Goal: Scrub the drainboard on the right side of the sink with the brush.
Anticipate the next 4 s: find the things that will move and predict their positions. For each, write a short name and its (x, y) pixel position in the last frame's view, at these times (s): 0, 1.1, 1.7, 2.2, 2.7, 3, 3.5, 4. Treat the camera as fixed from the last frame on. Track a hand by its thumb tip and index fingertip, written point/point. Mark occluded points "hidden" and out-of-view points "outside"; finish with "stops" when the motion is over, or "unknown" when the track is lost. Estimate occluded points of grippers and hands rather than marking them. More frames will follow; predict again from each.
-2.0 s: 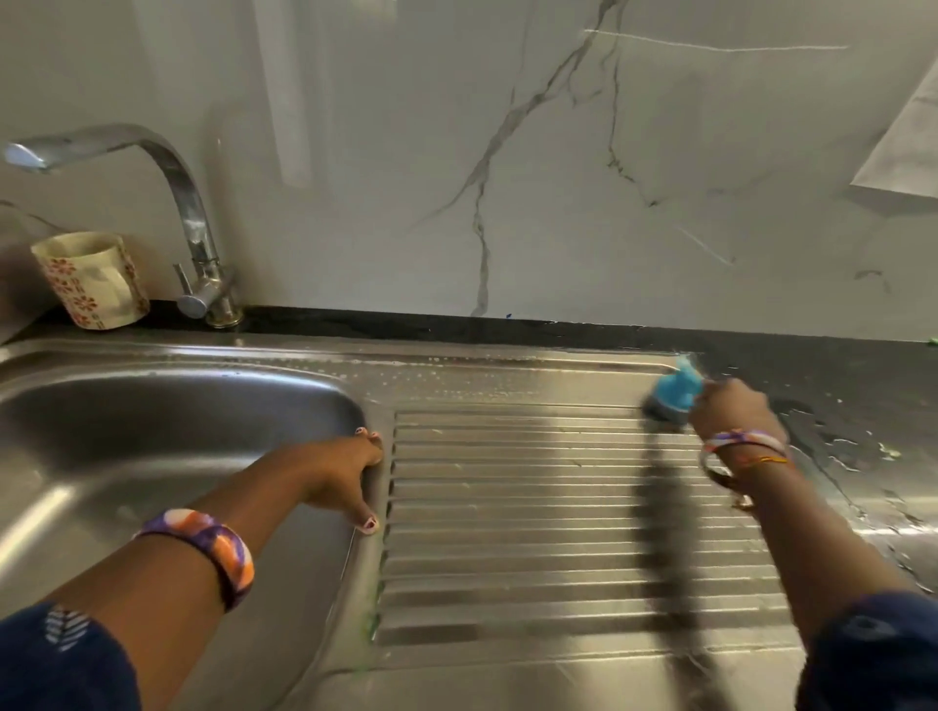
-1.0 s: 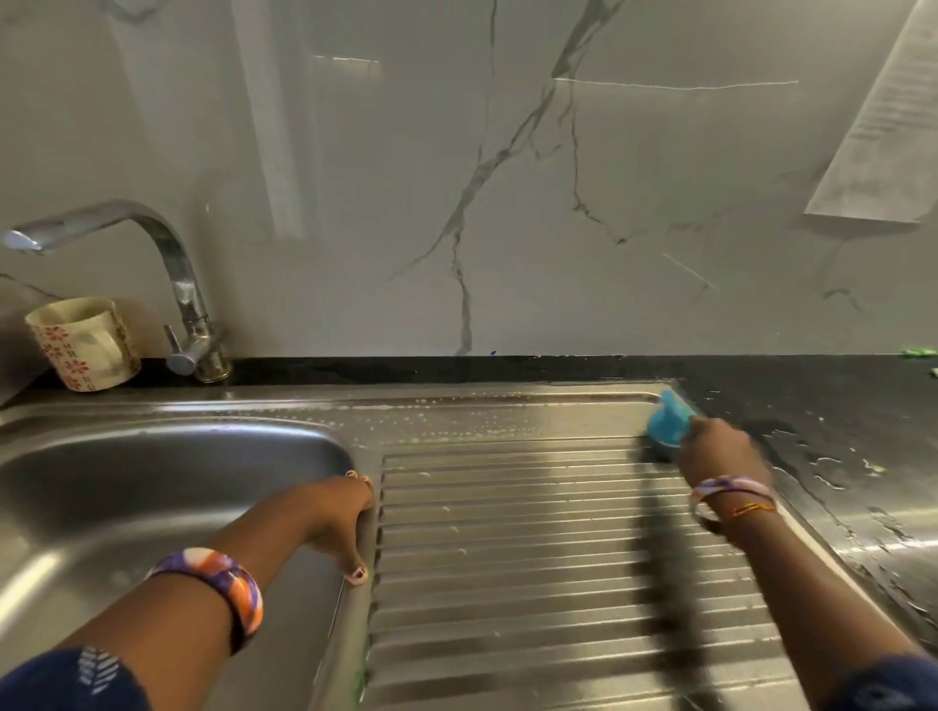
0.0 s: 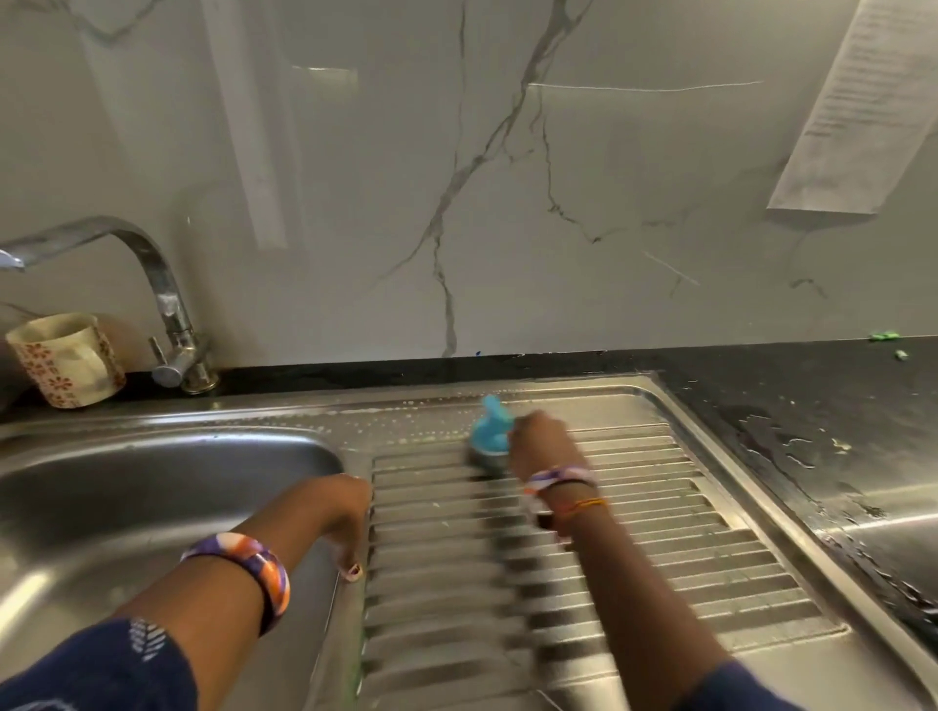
blue dish scrubbing brush: (497, 430) (615, 412) (395, 452) (569, 421) (559, 429) (643, 431) (429, 461) (591, 457)
left hand: (358, 564)/(359, 522) (374, 557)/(369, 474) (376, 560)/(370, 490) (368, 566)/(361, 519) (366, 564)/(359, 509) (370, 555)/(361, 475) (368, 619)/(361, 533) (370, 621)/(368, 523)
right hand: (513, 432)/(519, 434) (646, 409)/(656, 410) (441, 452)/(436, 432) (554, 439)/(558, 437) (605, 434)/(604, 440) (639, 445)/(650, 436) (474, 461)/(469, 459) (593, 462)/(600, 460)

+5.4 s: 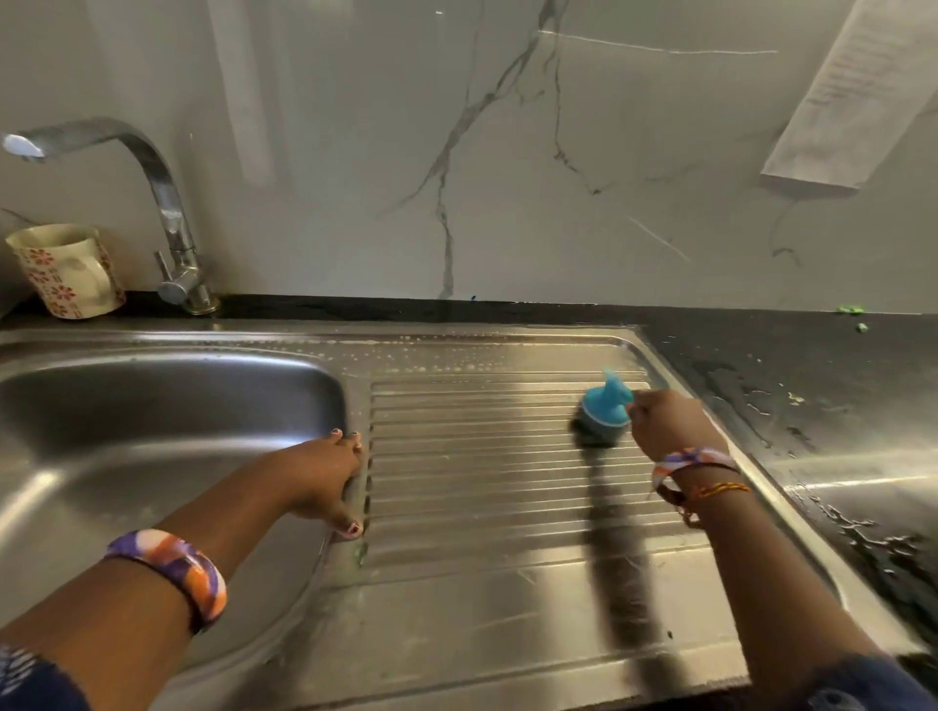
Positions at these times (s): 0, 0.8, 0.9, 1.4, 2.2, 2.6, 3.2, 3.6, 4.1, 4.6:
blue dish scrubbing brush: (611, 402) (567, 413) (650, 412) (380, 416) (409, 416) (630, 419) (666, 420) (700, 422) (413, 433) (674, 425)
left hand: (373, 514)/(368, 437) (372, 517)/(366, 452) (373, 515)/(366, 454) (369, 514)/(356, 457) (362, 520)/(344, 470) (360, 525)/(335, 489) (362, 517)/(350, 466) (369, 513)/(359, 444) (363, 517)/(355, 460) (364, 518)/(350, 460)
right hand: (633, 400)/(632, 406) (583, 406)/(587, 411) (678, 406)/(687, 416) (401, 419)/(405, 422) (427, 411)/(434, 415) (645, 413)/(648, 417) (672, 417)/(690, 417) (718, 423)/(739, 427) (451, 430)/(449, 420) (685, 426)/(694, 430)

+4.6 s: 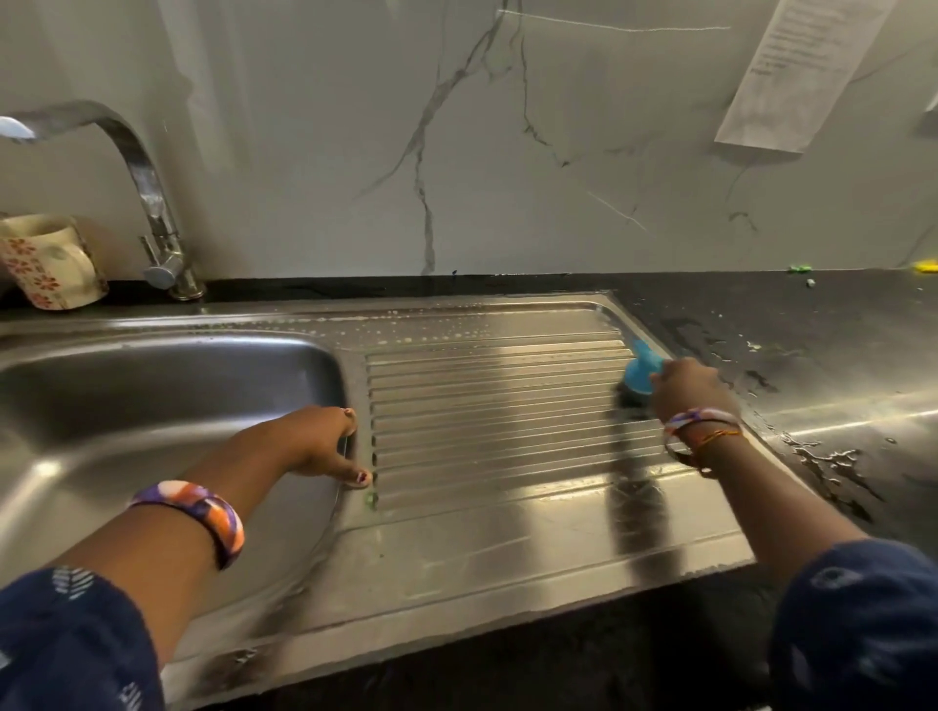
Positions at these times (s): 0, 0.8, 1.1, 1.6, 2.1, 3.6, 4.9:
blue dish scrubbing brush: (646, 371) (693, 383) (608, 388) (490, 396) (541, 388) (613, 382) (277, 419)
left hand: (371, 473)/(352, 426) (372, 478)/(348, 450) (373, 471)/(354, 430) (369, 476)/(359, 428) (370, 477)/(354, 436) (369, 467)/(362, 431) (220, 460)/(200, 437)
right hand: (656, 369)/(664, 374) (711, 376)/(720, 389) (641, 375)/(648, 381) (508, 390)/(504, 387) (545, 378)/(550, 385) (630, 366)/(632, 376) (278, 406)/(290, 430)

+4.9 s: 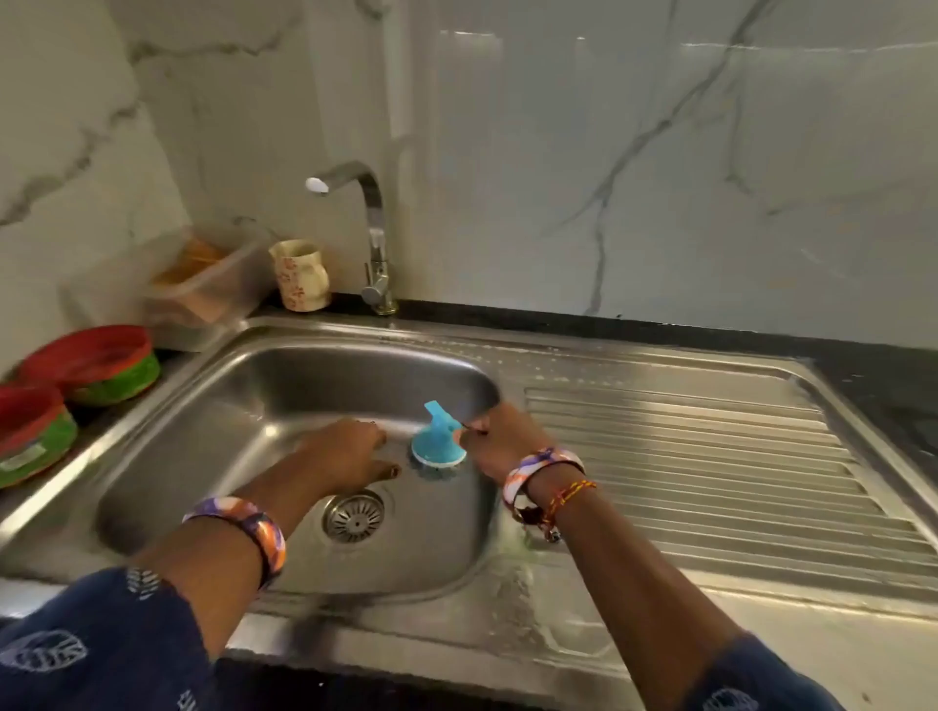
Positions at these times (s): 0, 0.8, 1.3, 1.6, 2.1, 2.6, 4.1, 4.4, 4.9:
blue dish scrubbing brush: (443, 435) (60, 343) (52, 347) (121, 278) (489, 406) (516, 465) (491, 457) (644, 519) (747, 533)
left hand: (390, 459)/(375, 435) (54, 388)/(42, 394) (61, 383)/(46, 387) (79, 388)/(72, 371) (425, 547)/(423, 507) (459, 584)/(440, 566) (459, 581)/(438, 553) (451, 573)/(470, 502) (477, 525)/(478, 505)
right hand: (446, 424)/(450, 447) (78, 340)/(81, 337) (80, 345)/(82, 359) (176, 295)/(162, 292) (508, 410)/(502, 398) (540, 450)/(526, 432) (508, 470)/(503, 447) (717, 556)/(696, 521) (779, 550)/(768, 541)

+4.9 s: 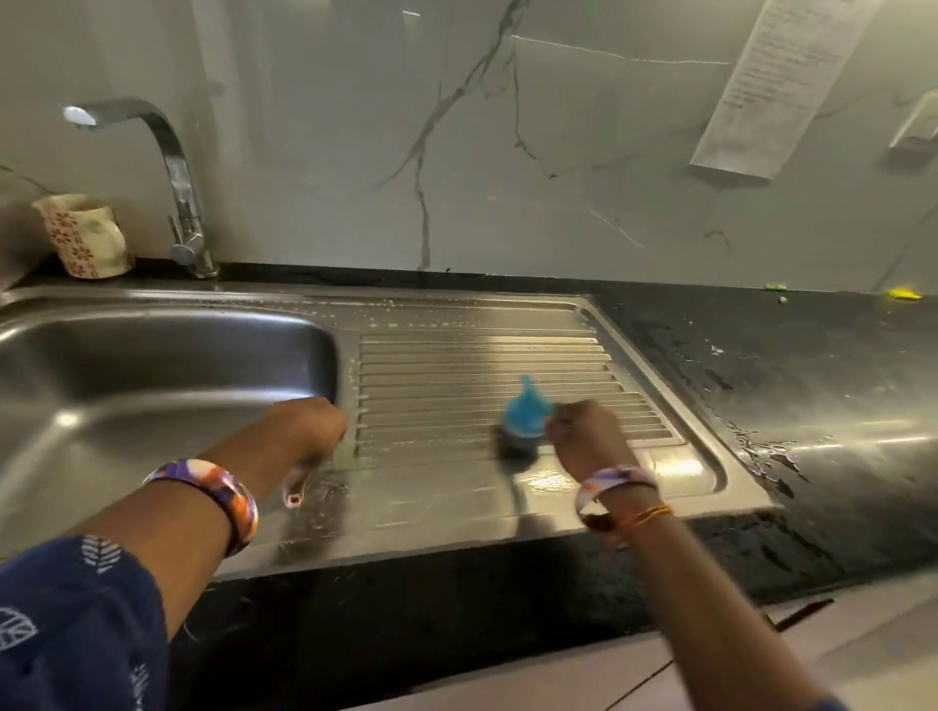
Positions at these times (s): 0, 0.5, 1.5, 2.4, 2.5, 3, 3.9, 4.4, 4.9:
blue dish scrubbing brush: (532, 412) (582, 417) (683, 417) (644, 405) (680, 401) (397, 408) (621, 381) (473, 379) (628, 371)
left hand: (325, 458)/(327, 442) (327, 433)/(332, 429) (309, 456)/(331, 433) (294, 482)/(326, 446) (287, 492)/(332, 440) (328, 441)/(327, 433) (326, 438)/(331, 436) (345, 446)/(342, 399) (360, 438)/(344, 402)
right hand: (550, 417)/(548, 417) (618, 420)/(615, 419) (695, 422)/(699, 426) (670, 408)/(667, 407) (695, 419)/(698, 414) (422, 421)/(419, 419) (626, 377)/(639, 386) (483, 378)/(491, 379) (641, 372)/(655, 379)

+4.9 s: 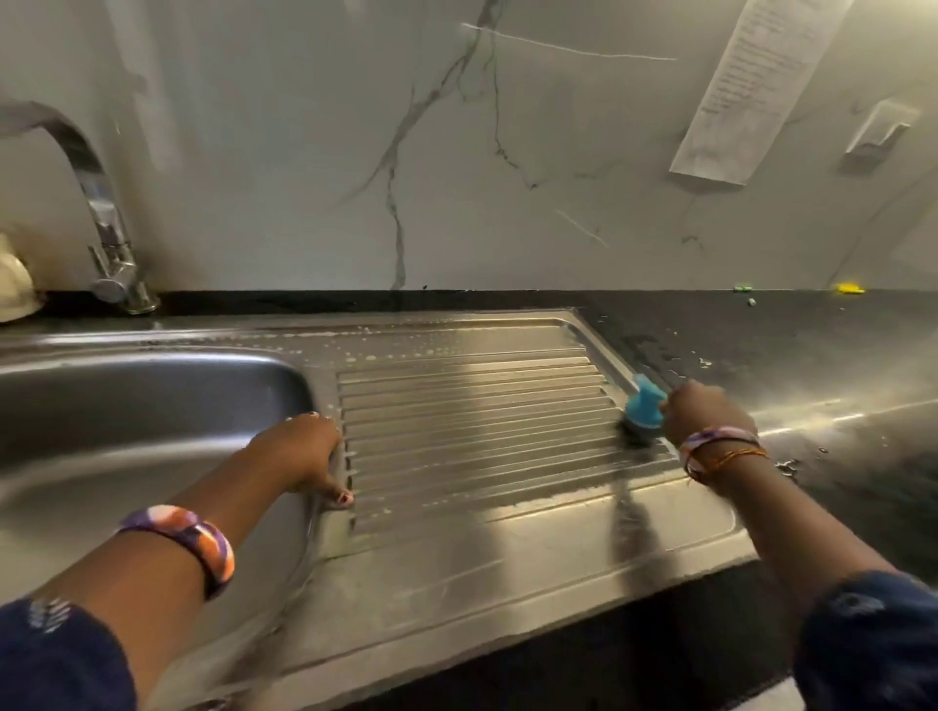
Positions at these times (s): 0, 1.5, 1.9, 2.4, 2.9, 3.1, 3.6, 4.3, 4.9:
blue dish scrubbing brush: (649, 406) (498, 399) (577, 389) (529, 382) (432, 395) (417, 395) (600, 386) (649, 381) (433, 363)
left hand: (359, 506)/(335, 459) (372, 497)/(349, 439) (358, 503)/(337, 457) (359, 498)/(337, 452) (360, 492)/(349, 446) (360, 491)/(350, 438) stops
right hand: (667, 409)/(678, 414) (513, 389)/(526, 409) (586, 387)/(602, 392) (560, 376)/(570, 382) (453, 389)/(462, 398) (433, 384)/(444, 396) (597, 376)/(612, 384) (666, 371)/(684, 383) (451, 358)/(454, 369)

